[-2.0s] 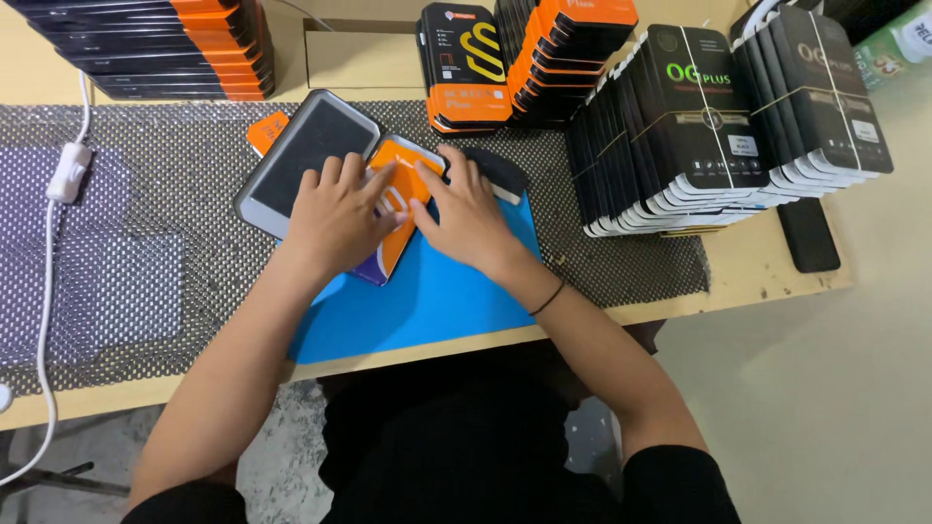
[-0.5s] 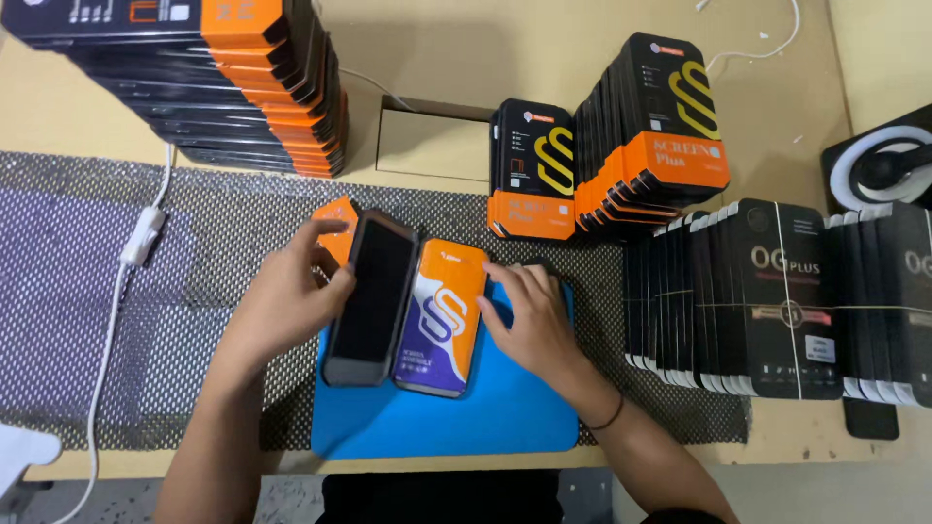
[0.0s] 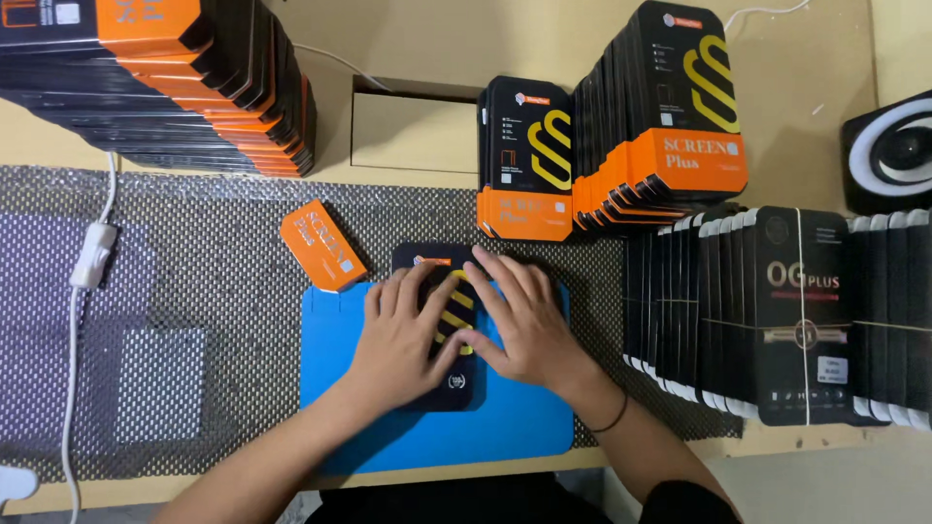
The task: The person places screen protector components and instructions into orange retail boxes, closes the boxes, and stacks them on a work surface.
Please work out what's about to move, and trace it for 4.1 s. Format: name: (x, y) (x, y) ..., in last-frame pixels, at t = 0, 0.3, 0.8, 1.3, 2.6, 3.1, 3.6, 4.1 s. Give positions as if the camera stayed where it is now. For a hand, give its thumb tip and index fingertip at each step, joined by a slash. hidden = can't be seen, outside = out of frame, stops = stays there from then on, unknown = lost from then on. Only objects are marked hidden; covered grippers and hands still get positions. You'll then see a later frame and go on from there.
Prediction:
black tin box with yellow logo: (438, 326) (433, 319) (436, 334) (452, 360) (500, 315) (484, 305) (545, 178) (542, 161)
orange Screen Plus sleeve: (322, 246) (322, 246) (322, 246) (350, 275) (430, 353) (451, 353) (538, 229) (543, 223)
left hand: (464, 333)/(453, 285) (463, 326)/(455, 269) (419, 292)/(402, 239) (375, 327)/(330, 215) (455, 380)/(429, 310) (443, 314)/(443, 264) (513, 191)/(488, 164) (423, 202)/(408, 181)
right hand: (461, 332)/(462, 267) (452, 388)/(460, 265) (445, 353)/(462, 262) (463, 347)/(505, 252) (533, 317)/(592, 253) (525, 314)/(580, 253) (480, 386)/(490, 350) (477, 389)/(462, 371)

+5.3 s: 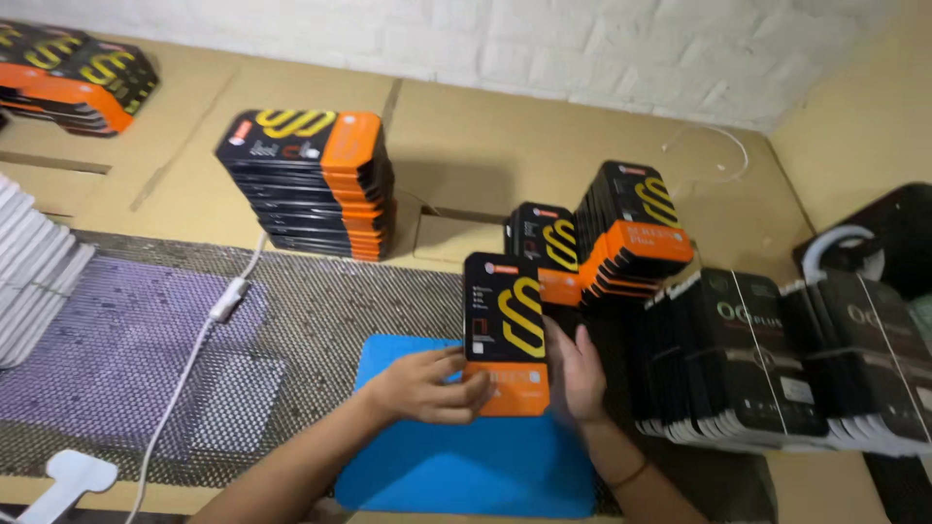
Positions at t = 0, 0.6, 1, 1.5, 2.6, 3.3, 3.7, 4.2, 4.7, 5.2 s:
black tin box with yellow logo: (505, 332) (514, 323) (537, 303) (552, 309) (471, 389) (465, 388) (467, 391) (464, 389) (453, 393) (410, 390)
orange Screen Plus sleeve: (508, 389) (482, 342) (483, 323) (461, 342) (371, 293) stops
left hand: (491, 384)/(481, 393) (505, 376)/(480, 306) (509, 390)/(470, 297) (474, 362)/(464, 292) (510, 469)/(515, 432) (509, 467)/(497, 444) (511, 479)/(501, 445) (512, 485)/(506, 443) (452, 437)/(429, 419) (447, 371)/(430, 352)
right hand: (577, 325)/(525, 309) (530, 360)/(541, 325) (546, 333)/(557, 306) (574, 322)/(576, 304) (507, 392)/(504, 329) (506, 402)/(514, 403) (508, 399)/(515, 404) (508, 396)/(511, 400) (501, 386)/(506, 387) (480, 372)/(484, 338)

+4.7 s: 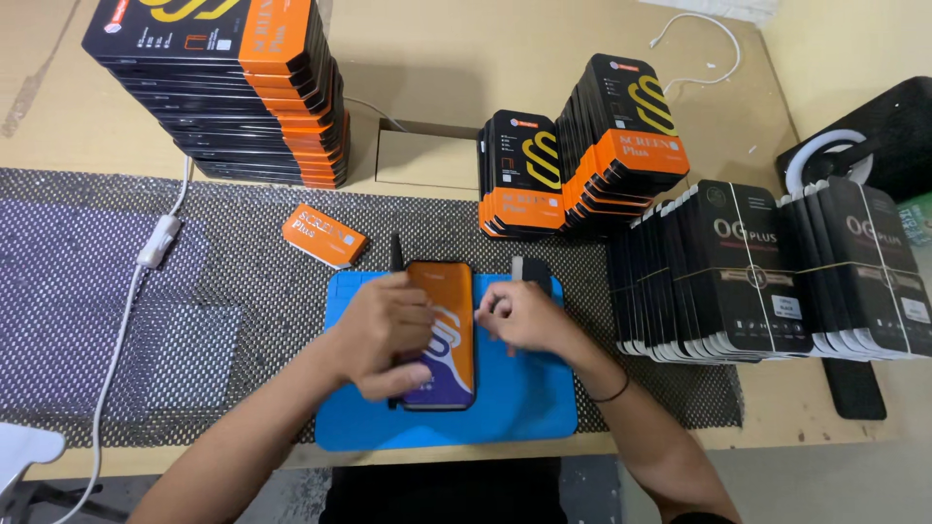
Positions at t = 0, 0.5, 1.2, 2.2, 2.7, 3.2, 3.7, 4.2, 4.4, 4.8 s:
black tin box with yellow logo: (431, 333) (381, 329) (383, 330) (326, 292) (287, 289) stops
orange and purple bubble pouch: (441, 333) (441, 333) (434, 339) (548, 330) (477, 306) (446, 294) (450, 301) (427, 274) (379, 260) (343, 281)
black phone LCD screen with printed film: hidden hidden hidden hidden hidden hidden (512, 271) (587, 237) (550, 292) (482, 318)
left hand: (433, 379)/(406, 360) (421, 306)/(401, 286) (403, 267)/(397, 265) (309, 226)/(314, 223) (461, 292)/(439, 224) (459, 316)/(454, 232) (466, 324)/(472, 245) (451, 302)/(436, 218) (421, 278)/(392, 214) (471, 307)/(474, 274)
right hand: (478, 317)/(483, 317) (456, 304)/(459, 268) (459, 291)/(460, 280) (538, 262)/(538, 230) (510, 277)/(511, 254) (516, 265)/(498, 256) (507, 284)/(502, 281) (669, 222)/(656, 205) (582, 238)/(578, 229) (510, 268)/(506, 257)

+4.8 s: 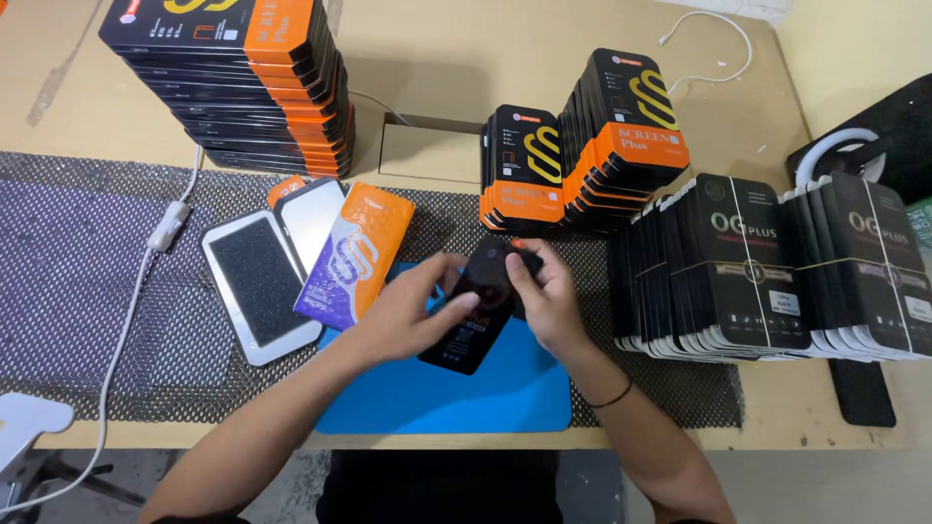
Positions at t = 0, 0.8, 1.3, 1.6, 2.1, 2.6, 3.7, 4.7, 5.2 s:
black phone LCD screen with printed film: (478, 306) (430, 257) (437, 264) (461, 301) (458, 324) stops
white and orange instruction card: hidden (475, 306) (545, 323) (542, 314) stops
left hand: (467, 295)/(471, 262) (412, 241)/(418, 229) (425, 243)/(429, 228) (455, 282)/(453, 259) (447, 317)/(429, 272) (511, 423)/(478, 354) (475, 415)/(478, 390) stops
right hand: (506, 257)/(503, 247) (493, 271)/(491, 257) (531, 267)/(524, 274) (513, 262)/(503, 231) (471, 279)/(466, 252) (465, 277)/(463, 251) (460, 278)/(463, 278) (507, 261)/(508, 268) (530, 312)/(537, 323)

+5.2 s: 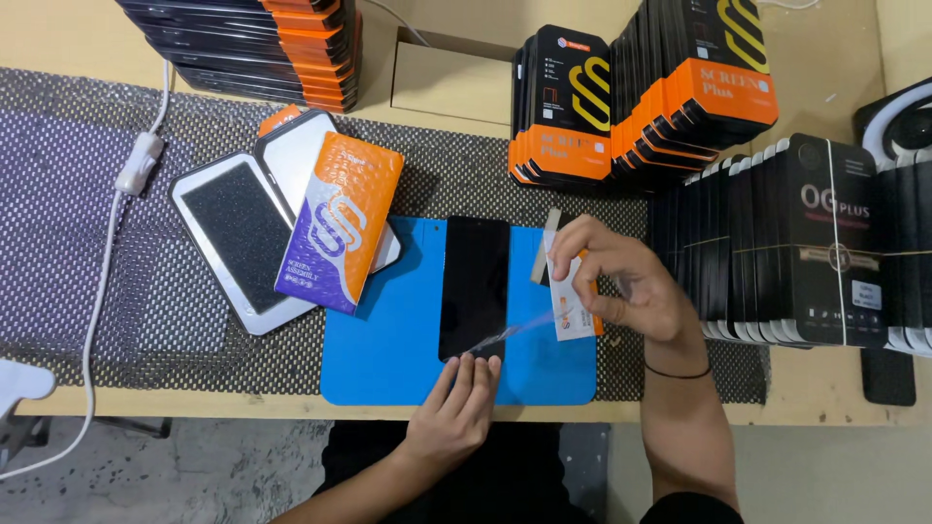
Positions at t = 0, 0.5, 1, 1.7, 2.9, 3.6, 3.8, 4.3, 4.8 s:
black squeegee with felt edge: (549, 245) (549, 245) (549, 245) (549, 245) (549, 245) (549, 245) (549, 245) (643, 259) (639, 285)
left hand: (496, 385)/(497, 362) (490, 433)/(491, 409) (469, 440)/(489, 393) (467, 408)/(470, 375) (493, 395)/(493, 370) (503, 390)/(491, 351) (493, 257)/(474, 230) (489, 237)/(478, 220) (482, 228)/(478, 215)
right hand: (585, 300)/(586, 309) (428, 401)/(409, 394) (398, 495)/(381, 482) (396, 493)/(387, 498) (537, 327)/(538, 323) (556, 251)/(574, 219) (549, 254)/(586, 212) (571, 248)/(580, 228) (582, 292)/(580, 276)

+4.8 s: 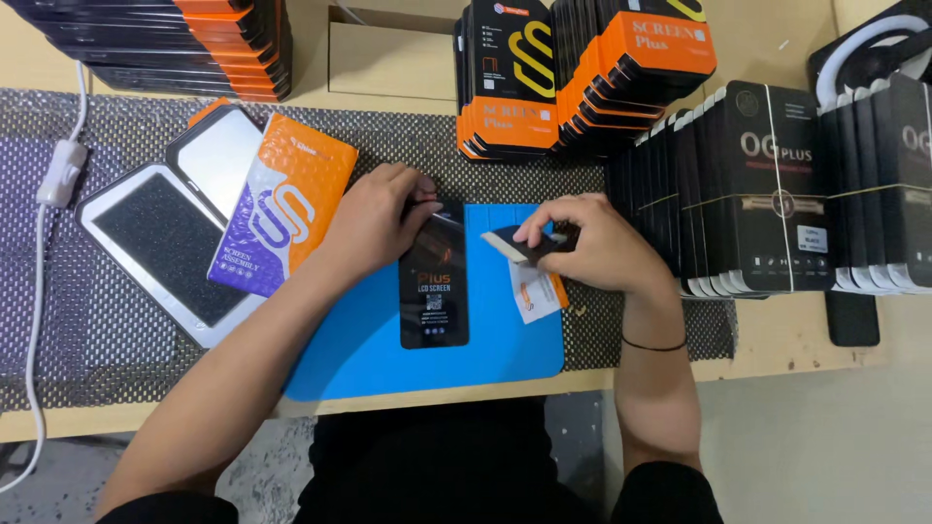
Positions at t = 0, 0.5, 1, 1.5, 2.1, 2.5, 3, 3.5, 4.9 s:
black phone LCD screen with printed film: (433, 274) (434, 275) (431, 277) (429, 275) (430, 278) (428, 276) (427, 273) (428, 275) (455, 173)
black squeegee with felt edge: (521, 243) (508, 276) (435, 333) (434, 358) (425, 349) (418, 332) (415, 289) (421, 213) (515, 214)
left hand: (433, 209)/(428, 196) (430, 204)/(423, 202) (431, 202)/(421, 200) (433, 195)/(419, 195) (432, 194)/(424, 191) (428, 176)/(418, 171) (407, 157)/(413, 160) (386, 161)/(411, 158) (423, 183)/(376, 128)
right hand: (535, 264)/(531, 248) (502, 308)/(499, 289) (424, 346)/(426, 331) (444, 359)/(441, 349) (440, 355)/(439, 345) (429, 331)/(433, 327) (427, 291)/(427, 290) (436, 228)/(425, 221) (462, 239)/(464, 243)

